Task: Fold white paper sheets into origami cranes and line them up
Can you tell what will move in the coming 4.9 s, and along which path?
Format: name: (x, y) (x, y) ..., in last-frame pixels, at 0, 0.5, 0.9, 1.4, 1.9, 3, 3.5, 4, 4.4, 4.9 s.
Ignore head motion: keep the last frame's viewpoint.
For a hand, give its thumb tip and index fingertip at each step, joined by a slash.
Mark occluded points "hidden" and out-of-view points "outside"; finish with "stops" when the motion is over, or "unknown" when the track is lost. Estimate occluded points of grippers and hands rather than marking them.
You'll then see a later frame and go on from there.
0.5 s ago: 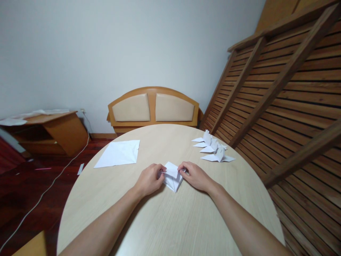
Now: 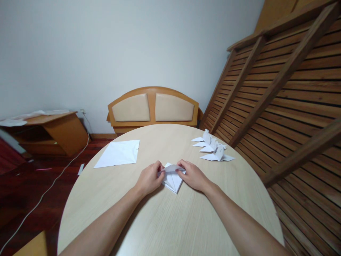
partly folded white origami paper: (172, 178) (172, 179) (172, 179) (173, 180) (172, 181) (174, 187) (177, 189) (178, 189) stops
left hand: (163, 172)/(162, 172) (162, 170)/(161, 170) (163, 167)/(161, 169) (165, 172)/(165, 166) (164, 170)/(164, 167) (168, 172)/(167, 173) (171, 174)/(170, 174) stops
right hand: (178, 170)/(177, 170) (177, 169)/(175, 168) (178, 167)/(176, 167) (177, 166)/(176, 167) (175, 168)/(174, 168) (172, 168)/(172, 166) (175, 164)/(171, 163) (175, 163)/(173, 158) stops

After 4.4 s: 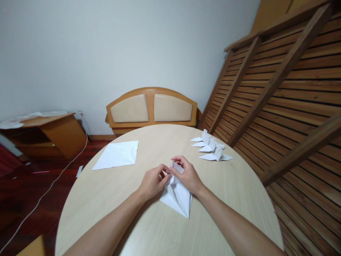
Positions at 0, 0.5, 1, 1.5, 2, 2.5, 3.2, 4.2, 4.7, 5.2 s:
partly folded white origami paper: (177, 192) (177, 192) (172, 183) (173, 179) (169, 182) (171, 182) (165, 174) stops
left hand: (170, 175)/(168, 174) (169, 175)/(167, 176) (165, 172)/(163, 170) (164, 172)/(161, 163) (163, 172)/(157, 156) (167, 177)/(171, 168) (159, 171)/(154, 160) (163, 174)/(162, 164) stops
right hand: (170, 167)/(171, 160) (172, 165)/(170, 159) (170, 180)/(170, 155) (178, 170)/(175, 162) (169, 179)/(169, 170) (170, 181)/(168, 176) (167, 191)/(164, 170) (173, 184)/(168, 175) (170, 183)/(169, 184) (168, 186)/(168, 182)

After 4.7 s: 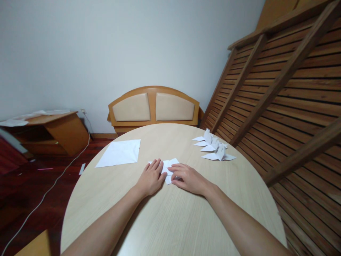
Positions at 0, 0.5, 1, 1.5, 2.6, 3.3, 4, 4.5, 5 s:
partly folded white origami paper: (167, 170) (167, 170) (167, 168) (171, 167) (176, 171) (173, 170) (172, 168) stops
left hand: (166, 173)/(164, 163) (166, 173)/(164, 163) (166, 173)/(164, 163) (168, 173)/(170, 169) (170, 177)/(176, 169) (169, 178)/(173, 170) (169, 174)/(170, 174) (168, 176)/(174, 173) (169, 175)/(173, 172)
right hand: (173, 182)/(172, 182) (171, 185)/(171, 180) (169, 182)/(169, 182) (177, 165)/(174, 165) (184, 162)/(181, 156) (174, 187)/(170, 168) (177, 171)/(177, 170) (179, 168)/(177, 166) (182, 164)/(177, 158)

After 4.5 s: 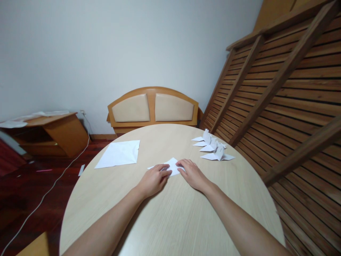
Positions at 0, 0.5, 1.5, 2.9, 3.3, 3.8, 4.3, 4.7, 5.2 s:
left hand: (167, 176)/(173, 173) (168, 175)/(172, 173) (167, 175)/(171, 169) (169, 186)/(173, 170) (168, 192)/(175, 172) (168, 189)/(175, 171) (169, 187)/(175, 168) (166, 186)/(174, 166) (169, 175)/(172, 167)
right hand: (178, 168)/(176, 166) (181, 165)/(176, 159) (174, 184)/(168, 180) (181, 174)/(174, 177) (177, 173)/(175, 172) (175, 172)/(173, 165) (173, 185)/(170, 165) (178, 177)/(171, 161) (178, 164)/(179, 164)

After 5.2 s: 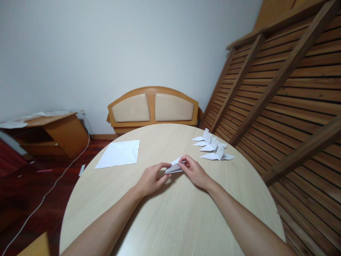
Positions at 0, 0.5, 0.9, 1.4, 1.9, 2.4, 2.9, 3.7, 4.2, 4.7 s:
partly folded white origami paper: (175, 167) (174, 165) (178, 167) (185, 167) (180, 169) (181, 167) (174, 162) (173, 168) stops
left hand: (169, 175)/(172, 167) (168, 169)/(170, 165) (170, 172)/(173, 168) (168, 177)/(172, 178) (168, 176)/(172, 175) (166, 178)/(174, 175) (167, 177)/(176, 175) (168, 178)/(174, 177) (172, 182)/(174, 170) (172, 180)/(174, 171)
right hand: (179, 164)/(179, 163) (179, 162)/(179, 163) (176, 173)/(176, 170) (177, 172)/(173, 173) (178, 172)/(172, 161) (177, 175)/(170, 174) (174, 174)/(169, 170) (173, 176)/(171, 163) (173, 179)/(172, 164) (177, 165)/(174, 163)

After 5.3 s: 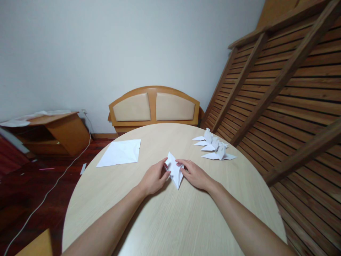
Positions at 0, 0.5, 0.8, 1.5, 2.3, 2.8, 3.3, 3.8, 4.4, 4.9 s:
partly folded white origami paper: (174, 171) (173, 170) (174, 174) (175, 178) (176, 181) (175, 181) (174, 181) (172, 183) (172, 179) (170, 173)
left hand: (169, 172)/(169, 159) (165, 173)/(168, 162) (164, 174)/(169, 166) (167, 168)/(166, 170) (170, 171)/(169, 172) (167, 170)/(167, 170) (165, 167)/(163, 160) (163, 165)/(163, 166) (166, 176)/(175, 168) (167, 174)/(167, 164)
right hand: (180, 168)/(174, 161) (181, 168)/(177, 169) (182, 170)/(178, 168) (178, 166)/(180, 171) (176, 166)/(178, 171) (171, 178)/(172, 161) (172, 183)/(173, 169) (171, 190)/(172, 175) (174, 180)/(170, 172) (169, 181)/(167, 168)

